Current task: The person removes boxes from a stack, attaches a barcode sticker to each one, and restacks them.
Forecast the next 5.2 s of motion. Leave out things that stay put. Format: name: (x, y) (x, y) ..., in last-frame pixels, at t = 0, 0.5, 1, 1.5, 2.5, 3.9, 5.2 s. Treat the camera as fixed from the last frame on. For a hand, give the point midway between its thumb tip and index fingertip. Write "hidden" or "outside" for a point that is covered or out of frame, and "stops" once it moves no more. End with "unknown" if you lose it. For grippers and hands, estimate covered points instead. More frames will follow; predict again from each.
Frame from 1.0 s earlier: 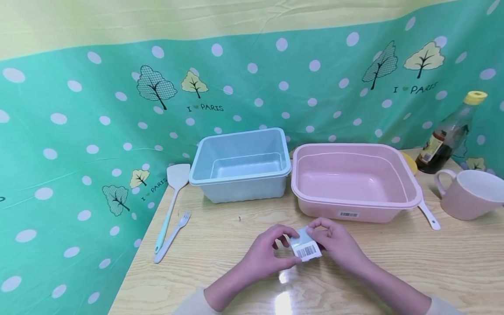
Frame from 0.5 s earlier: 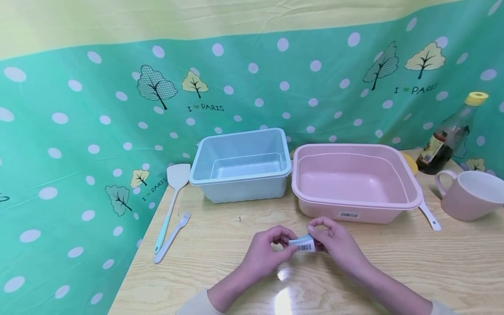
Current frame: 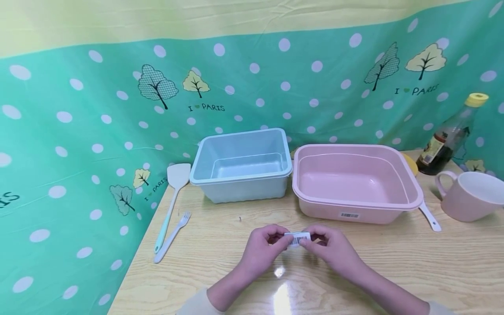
white barcode sticker: (298, 238) (298, 235) (298, 235) (298, 232) (295, 233) (303, 223) (282, 221)
light blue sticker backing paper: (296, 244) (297, 242) (297, 244) (298, 245) (299, 247) (294, 280) (294, 272)
left hand: (291, 240) (294, 240) (294, 239) (293, 238) (292, 243) (288, 269) (270, 227)
right hand: (298, 241) (298, 240) (300, 243) (300, 239) (304, 233) (311, 223) (290, 222)

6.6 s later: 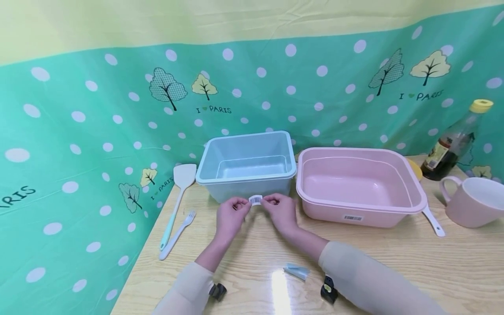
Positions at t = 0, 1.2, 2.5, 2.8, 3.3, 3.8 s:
white barcode sticker: (256, 200) (250, 196) stops
left hand: (247, 205) (241, 199) stops

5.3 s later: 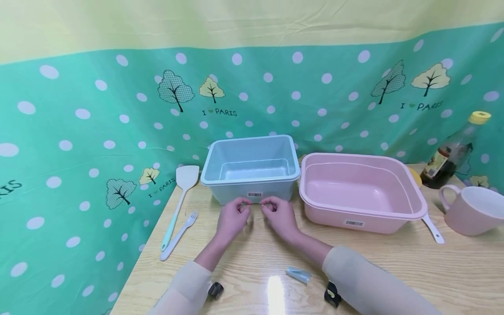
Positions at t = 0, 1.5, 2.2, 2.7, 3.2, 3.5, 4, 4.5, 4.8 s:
pink plastic box: (361, 192) (361, 192) (361, 192) (361, 192) (362, 193) (363, 193) (370, 194) (377, 179) (370, 171)
left hand: (248, 207) (293, 198) (298, 194) (301, 190) (305, 189) (306, 190) (310, 191) (312, 179) (304, 170)
right hand: (259, 206) (376, 183) (423, 189) (426, 193) (422, 195) (422, 195) (432, 192) (449, 183) (445, 172)

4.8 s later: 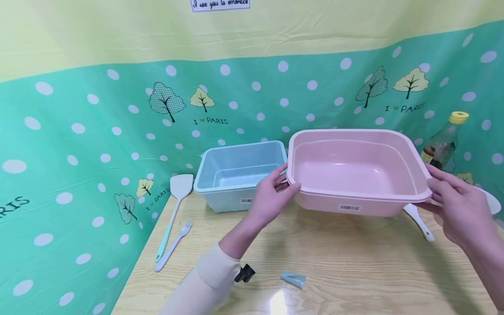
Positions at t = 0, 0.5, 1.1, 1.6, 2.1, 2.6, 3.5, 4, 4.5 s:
pink plastic box: (356, 171) (345, 160) (321, 148) (291, 142) (267, 143) (249, 145) (236, 153) (238, 158) hidden
left hand: (293, 173) (281, 163) (257, 150) (231, 143) (208, 143) (193, 146) (181, 156) (185, 164) unknown
right hand: (426, 170) (416, 153) (387, 137) (351, 129) (318, 129) (298, 130) (280, 139) (279, 149) unknown

